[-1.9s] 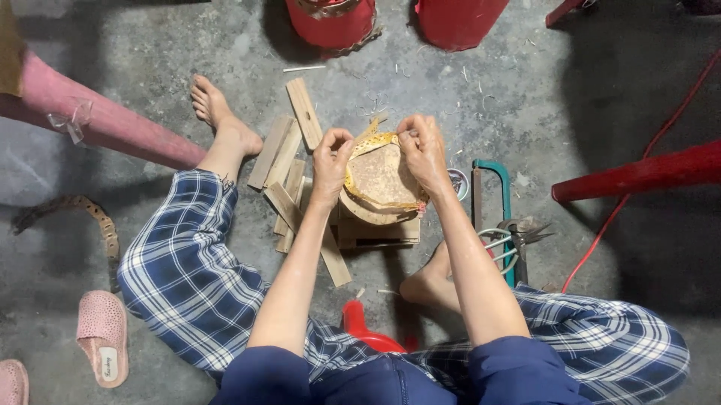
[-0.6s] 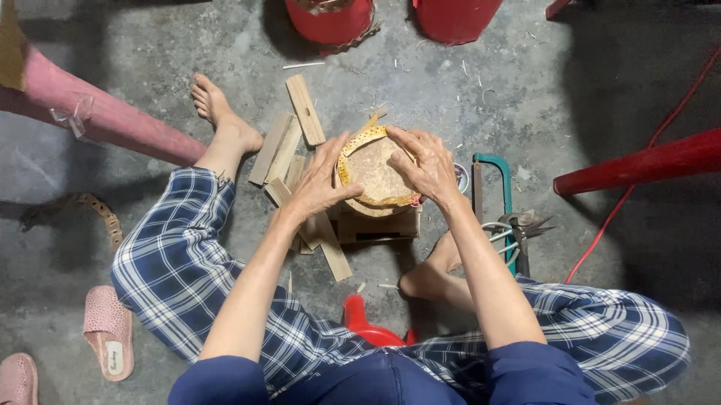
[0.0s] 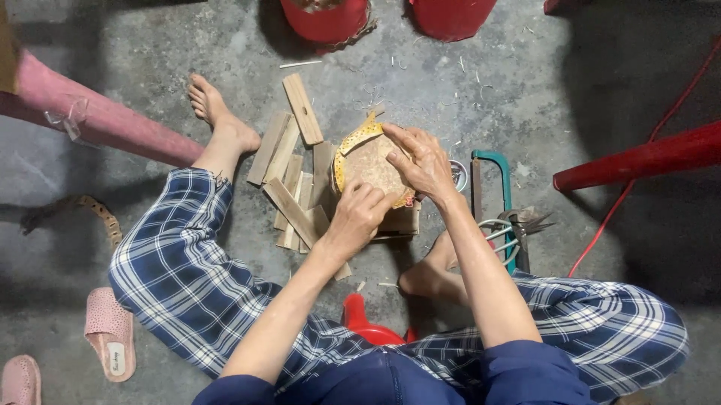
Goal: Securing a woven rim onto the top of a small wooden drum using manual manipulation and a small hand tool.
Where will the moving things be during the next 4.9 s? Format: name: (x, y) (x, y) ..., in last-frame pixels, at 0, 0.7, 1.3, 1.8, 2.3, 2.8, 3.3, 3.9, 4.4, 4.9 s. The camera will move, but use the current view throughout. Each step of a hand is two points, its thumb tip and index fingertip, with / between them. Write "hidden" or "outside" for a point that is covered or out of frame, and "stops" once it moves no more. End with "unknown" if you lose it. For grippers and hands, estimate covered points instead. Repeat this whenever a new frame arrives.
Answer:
yellow woven rim loop: (376, 165) (377, 168) (382, 164) (380, 162) (368, 179) (346, 196) (343, 201) (345, 197) (340, 187) (340, 191)
left hand: (388, 201)/(397, 194) (396, 210)/(396, 194) (404, 208)/(401, 184) (405, 209)/(400, 186) (401, 201)/(396, 188) (378, 177)/(383, 172) (373, 177)/(375, 178) (386, 184)/(380, 191) (381, 179)/(379, 193) (384, 186)/(380, 199)
right hand: (389, 156)/(384, 127) (396, 151)/(390, 128) (415, 174)/(409, 189) (422, 172)/(415, 197) (408, 182)/(408, 190) (380, 205)/(388, 191) (394, 188)/(390, 180) (387, 197)/(390, 197) (401, 197)/(396, 194) (390, 204)/(390, 202)

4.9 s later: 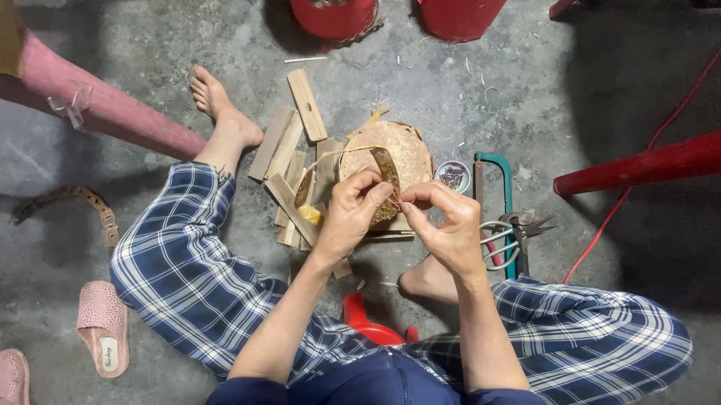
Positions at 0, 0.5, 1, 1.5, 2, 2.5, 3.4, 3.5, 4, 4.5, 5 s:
yellow woven rim loop: (348, 189) (357, 197) (353, 196) (365, 199) (352, 191) (351, 192) (387, 181) (391, 183) (402, 185) (382, 183) (388, 167)
left hand: (394, 185)/(389, 198) (395, 184)/(394, 201) (387, 177)/(391, 187) (393, 178)/(393, 189) (383, 176)/(385, 184) (380, 179)/(382, 188) (408, 197)/(415, 175) (409, 195)/(416, 173) (415, 200)/(417, 176) (417, 213)/(409, 173) (421, 203)/(411, 204)
right hand: (399, 203)/(399, 202) (412, 201)/(410, 204) (426, 185)/(417, 186) (421, 188)/(412, 184) (417, 194)/(416, 190) (411, 212)/(414, 220) (425, 175)/(424, 189) (429, 172)/(426, 189) (451, 170)/(431, 185) (425, 183)/(411, 183) (434, 172)/(422, 185)

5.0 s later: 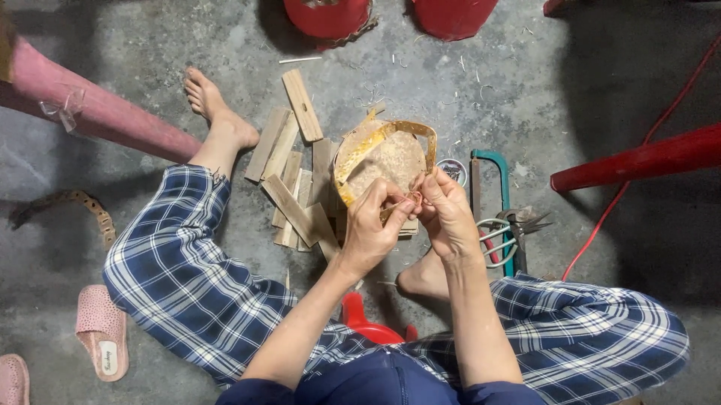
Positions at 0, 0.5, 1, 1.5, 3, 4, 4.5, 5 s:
yellow woven rim loop: (384, 166) (386, 169) (384, 186) (379, 168) (371, 180) (382, 166) stops
left hand: (417, 202)/(407, 203) (412, 193)/(403, 198) (390, 196)/(391, 192) (397, 187)/(401, 173) (315, 154)/(330, 169) (339, 154)/(345, 141) stops
right hand: (430, 171)/(418, 184) (415, 183)/(413, 190) (416, 181)/(408, 180) (424, 171)/(410, 183) (423, 176)/(422, 189) (425, 170)/(429, 182) (430, 169)/(434, 167) (404, 184)/(420, 161)

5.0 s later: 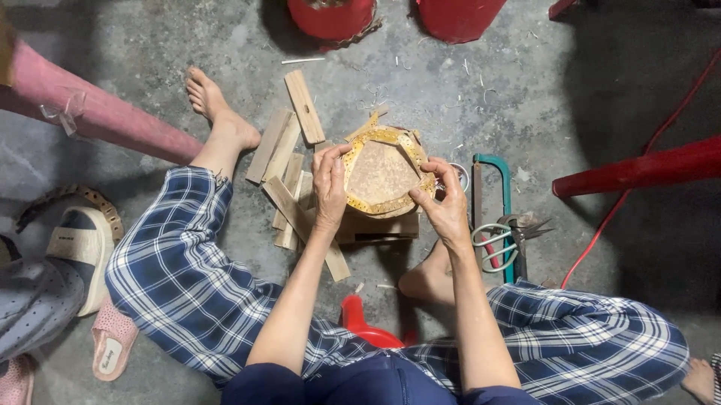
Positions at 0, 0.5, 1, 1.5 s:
left hand: (339, 160)/(352, 146) (392, 172)/(391, 142) (392, 168)/(399, 135) (395, 150)/(406, 128)
right hand: (407, 188)/(423, 166) (406, 188)/(422, 165) (423, 177)/(429, 159) (422, 189)/(406, 192)

